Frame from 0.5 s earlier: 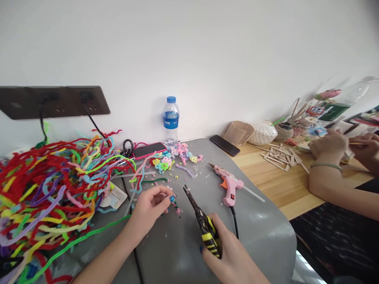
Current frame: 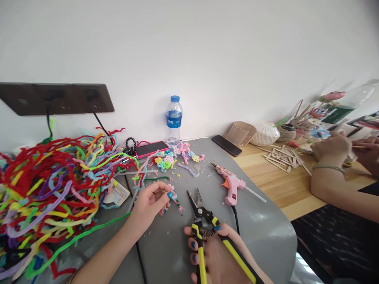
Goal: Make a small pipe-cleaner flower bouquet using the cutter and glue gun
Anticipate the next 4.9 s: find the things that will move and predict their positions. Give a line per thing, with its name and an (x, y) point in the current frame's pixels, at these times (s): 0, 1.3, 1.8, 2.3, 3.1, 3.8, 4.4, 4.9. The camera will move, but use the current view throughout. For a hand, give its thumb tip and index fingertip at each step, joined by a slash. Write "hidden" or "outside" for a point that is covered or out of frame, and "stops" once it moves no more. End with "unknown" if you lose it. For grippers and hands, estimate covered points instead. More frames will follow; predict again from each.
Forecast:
black and yellow cutter pliers: (204, 222) (199, 238) (200, 243) (198, 241) (195, 239) (194, 230) stops
small pink pipe-cleaner piece: (172, 191) (171, 197) (169, 198) (174, 216) (152, 193) (166, 197) stops
left hand: (172, 192)/(169, 193) (171, 197)/(166, 204) (168, 196)/(165, 201) (171, 217)/(170, 220) (151, 196)/(152, 199) (166, 198)/(165, 201) (167, 200)/(166, 203) (168, 201)/(169, 203)
right hand: (213, 227)/(189, 230) (210, 278)/(185, 234) outside/(186, 270) unknown

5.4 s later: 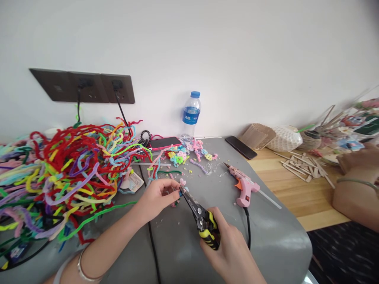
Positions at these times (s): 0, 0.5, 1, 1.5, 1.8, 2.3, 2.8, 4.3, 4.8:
black and yellow cutter pliers: (204, 219) (203, 217) (206, 217) (206, 225) (200, 238) (201, 240) (205, 173) (184, 159) (184, 159)
pink hot glue gun: (245, 185) (245, 185) (245, 185) (245, 185) (245, 185) (245, 185) (245, 185) (245, 184) (256, 185)
small pink pipe-cleaner piece: (181, 188) (183, 189) (172, 183) (175, 190) (174, 208) (175, 211) (155, 161) (177, 183) (175, 185)
left hand: (185, 193)/(182, 195) (184, 192)/(181, 195) (166, 184)/(170, 185) (170, 191)/(181, 185) (174, 210)/(183, 207) (176, 209)/(175, 212) (155, 163)/(155, 163) (173, 186)/(177, 185) (173, 187)/(176, 187)
right hand: (208, 237)/(204, 225) (206, 235)/(203, 225) (208, 237)/(205, 222) (214, 253)/(203, 232) (216, 270)/(201, 249) (216, 271)/(198, 249) (201, 188)/(199, 173) (240, 191)/(246, 212) (250, 196)/(254, 210)

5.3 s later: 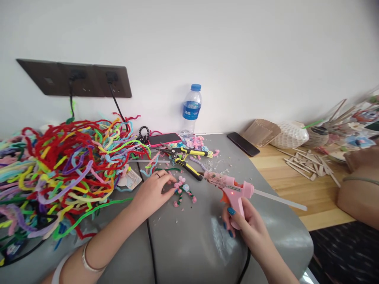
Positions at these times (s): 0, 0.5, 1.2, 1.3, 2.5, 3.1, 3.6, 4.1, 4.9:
pink hot glue gun: (233, 192) (227, 190) (218, 199) (217, 199) (216, 200) (235, 202) (233, 212) (233, 213) (229, 214)
right hand: (231, 204)/(227, 207) (229, 200)/(217, 208) (219, 212)/(222, 230) (219, 213)/(223, 234) (217, 214)/(221, 232) (238, 215)/(223, 218) (240, 227)/(231, 238) (238, 227)/(228, 237) (235, 229)/(241, 255)

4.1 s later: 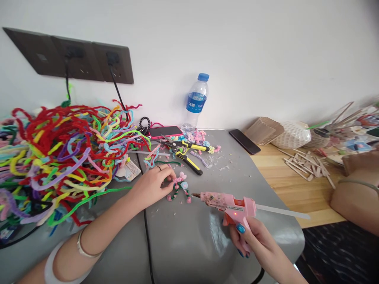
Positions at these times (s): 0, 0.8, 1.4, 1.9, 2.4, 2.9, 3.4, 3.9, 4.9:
pink hot glue gun: (232, 207) (228, 208) (228, 209) (228, 209) (227, 209) (243, 205) (219, 205) (214, 206) (216, 207)
right hand: (236, 221)/(225, 230) (233, 223)/(237, 247) (233, 223)/(242, 251) (232, 223)/(240, 248) (231, 223)/(241, 248) (248, 219)/(235, 229) (219, 220)/(225, 245) (211, 219)/(220, 246) (214, 220)/(223, 247)

